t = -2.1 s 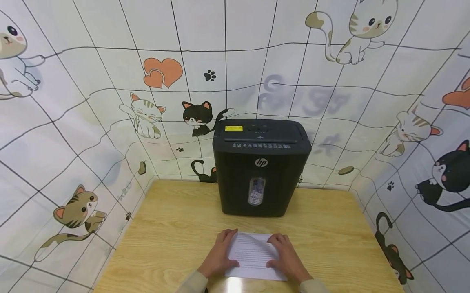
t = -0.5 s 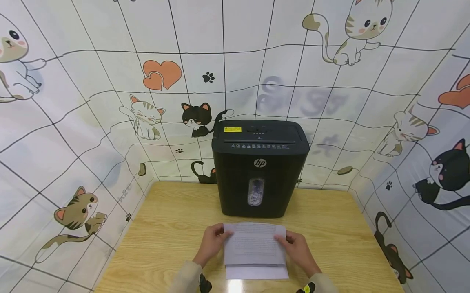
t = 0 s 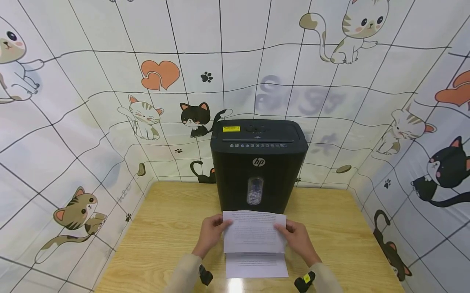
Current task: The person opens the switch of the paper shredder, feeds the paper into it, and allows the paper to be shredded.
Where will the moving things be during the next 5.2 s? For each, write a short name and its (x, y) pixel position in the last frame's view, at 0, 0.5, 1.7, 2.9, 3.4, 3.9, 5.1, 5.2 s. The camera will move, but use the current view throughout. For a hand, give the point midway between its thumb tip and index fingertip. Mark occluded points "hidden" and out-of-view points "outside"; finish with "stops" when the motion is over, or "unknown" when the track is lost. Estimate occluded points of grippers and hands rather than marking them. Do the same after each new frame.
white printed paper sheet: (254, 232) (253, 219) (255, 188) (259, 159) (260, 139) (259, 125) stops
left hand: (234, 222) (233, 209) (232, 178) (233, 149) (232, 129) (230, 116) (236, 112) (235, 114)
right hand: (278, 225) (279, 216) (280, 184) (288, 154) (294, 135) (294, 119) (295, 113) (295, 115)

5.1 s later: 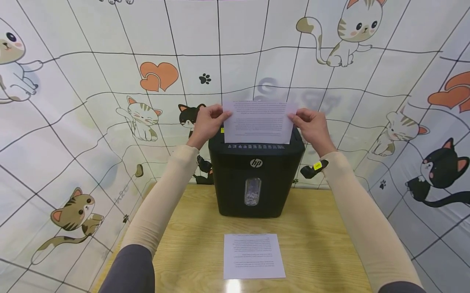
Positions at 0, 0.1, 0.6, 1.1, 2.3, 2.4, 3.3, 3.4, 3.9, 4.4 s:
white printed paper sheet: (258, 122) (258, 123) (257, 126) (256, 128) (255, 132) (255, 134) (255, 141) (255, 141) hidden hidden
left hand: (234, 114) (233, 115) (233, 119) (232, 122) (232, 131) (232, 131) (232, 133) (231, 135) (220, 144) (214, 159)
right hand: (292, 115) (292, 116) (290, 122) (288, 125) (287, 133) (286, 132) (282, 137) (285, 138) (292, 146) (298, 157)

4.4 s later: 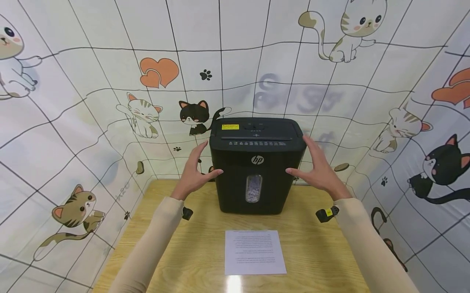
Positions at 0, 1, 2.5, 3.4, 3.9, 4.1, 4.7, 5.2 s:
left hand: (215, 157) (215, 190) (242, 245) (243, 252) (243, 252) (244, 252) (244, 253) (239, 245)
right hand: (299, 154) (300, 181) (268, 239) (267, 248) (266, 248) (267, 244) (271, 238) (276, 243)

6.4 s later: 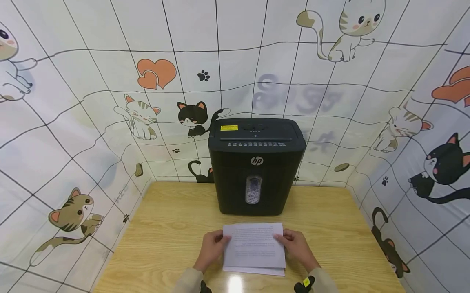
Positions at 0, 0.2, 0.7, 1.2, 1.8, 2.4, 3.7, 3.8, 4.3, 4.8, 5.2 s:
white printed paper sheet: (253, 246) (253, 241) (251, 228) (251, 215) (253, 204) (253, 192) (256, 159) (256, 157) (258, 134) (260, 121) (257, 117)
left hand: (233, 237) (231, 235) (229, 223) (228, 210) (230, 199) (230, 187) (228, 154) (229, 150) (229, 128) (234, 114) (232, 110)
right hand: (278, 237) (278, 233) (277, 220) (277, 209) (281, 198) (283, 188) (290, 155) (291, 151) (294, 129) (296, 115) (291, 113)

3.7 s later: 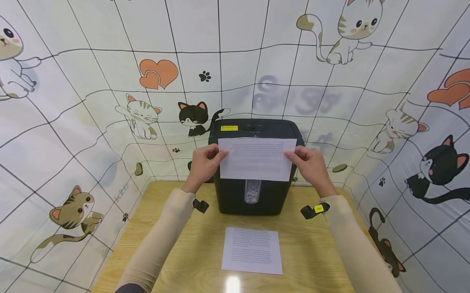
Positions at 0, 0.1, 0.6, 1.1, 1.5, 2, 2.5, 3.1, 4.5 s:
white printed paper sheet: (256, 159) (256, 157) (258, 134) (261, 122) (258, 118) (256, 122) (257, 125) (256, 126) (255, 137)
left hand: (229, 153) (229, 150) (229, 128) (234, 115) (233, 110) (232, 115) (233, 120) (233, 122) (235, 126)
right hand: (289, 155) (290, 151) (294, 130) (295, 115) (291, 113) (287, 118) (287, 123) (286, 125) (283, 131)

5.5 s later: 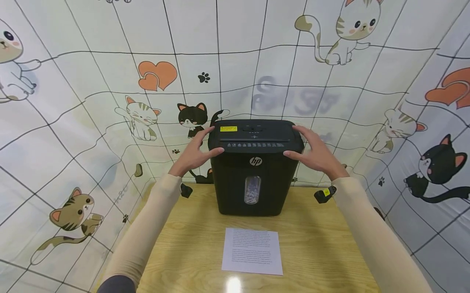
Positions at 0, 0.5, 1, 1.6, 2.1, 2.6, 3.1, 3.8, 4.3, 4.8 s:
left hand: (219, 138) (213, 153) (216, 172) (220, 196) (227, 216) (239, 237) (244, 251) (245, 252) (243, 248) (234, 237)
right hand: (293, 139) (301, 152) (301, 169) (295, 190) (287, 212) (272, 236) (267, 249) (265, 246) (274, 238) (274, 243)

